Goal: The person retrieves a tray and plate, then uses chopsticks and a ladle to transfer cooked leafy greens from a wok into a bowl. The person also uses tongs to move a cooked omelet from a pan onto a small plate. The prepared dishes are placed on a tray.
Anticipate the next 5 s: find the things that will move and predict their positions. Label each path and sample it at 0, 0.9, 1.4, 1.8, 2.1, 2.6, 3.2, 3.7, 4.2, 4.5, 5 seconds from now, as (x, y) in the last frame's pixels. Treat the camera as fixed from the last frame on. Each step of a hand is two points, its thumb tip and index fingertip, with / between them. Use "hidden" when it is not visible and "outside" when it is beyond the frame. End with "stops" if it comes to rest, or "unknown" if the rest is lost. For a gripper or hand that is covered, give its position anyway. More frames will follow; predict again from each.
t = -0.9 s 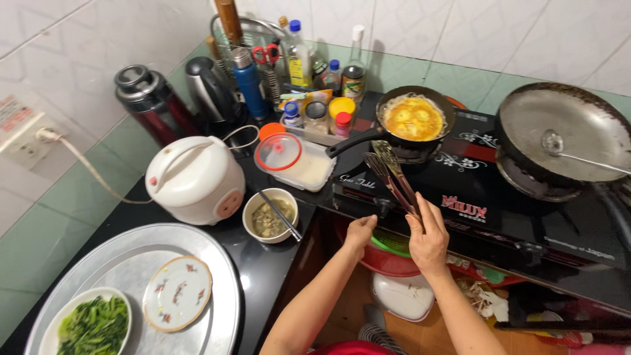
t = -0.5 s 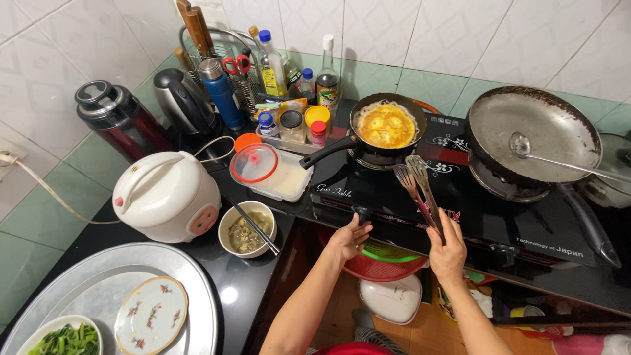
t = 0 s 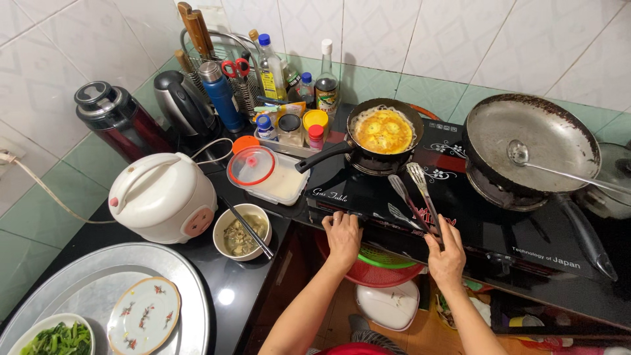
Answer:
metal tongs: (418, 200) (273, 239) (213, 287) (189, 297) (187, 291) (254, 248) (362, 206) (432, 162) (433, 125) (427, 123) (441, 133)
small floral plate: (144, 315) (144, 315) (153, 309) (157, 303) (150, 304) (204, 266) (316, 222) (367, 205) (371, 199) (369, 200) (366, 199)
black stove knob: (347, 214) (339, 226) (339, 226) (339, 226) (339, 226) (339, 226) hidden hidden hidden hidden hidden
left hand: (362, 229)/(355, 221) (252, 281)/(219, 268) (173, 329)/(127, 344) (156, 330)/(154, 329) (151, 335)/(143, 334) (192, 299)/(184, 293) (295, 244)/(293, 232) (343, 221)/(342, 212) (349, 216)/(347, 206) stops
right hand: (427, 236)/(440, 216) (304, 270)/(301, 239) (245, 301)/(233, 275) (225, 313)/(210, 284) (225, 310)/(212, 279) (273, 276)/(270, 241) (377, 238)/(388, 205) (450, 186)/(456, 167) (441, 121)/(463, 131) (432, 111)/(442, 119) (465, 125)/(472, 141)

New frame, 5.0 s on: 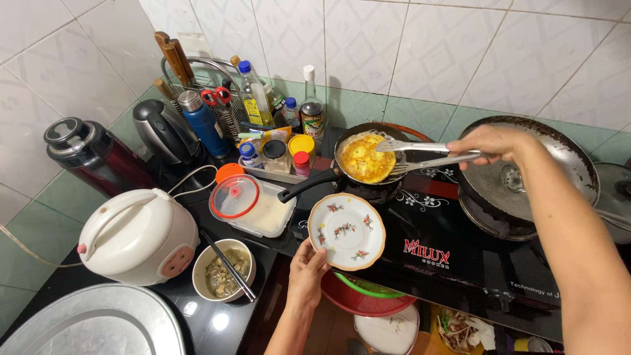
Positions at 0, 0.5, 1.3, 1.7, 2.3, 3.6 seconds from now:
metal tongs: (426, 156) (407, 163) (411, 164) (422, 137) (426, 112) (449, 167)
small floral plate: (346, 231) (346, 229) (338, 224) (342, 221) (362, 181) (366, 165)
yellow omelet: (367, 158) (363, 159) (371, 157) (386, 155) (379, 132) (368, 156)
left hand: (324, 247)/(323, 236) (323, 245)/(322, 235) (317, 240)/(314, 229) (318, 236)/(317, 225) (342, 194)/(342, 187) (350, 185)/(345, 177)
right hand: (449, 148)/(458, 164) (424, 163)/(426, 175) (431, 172)/(432, 175) (443, 134)/(451, 140) (450, 107)/(456, 113) (489, 180)/(500, 194)

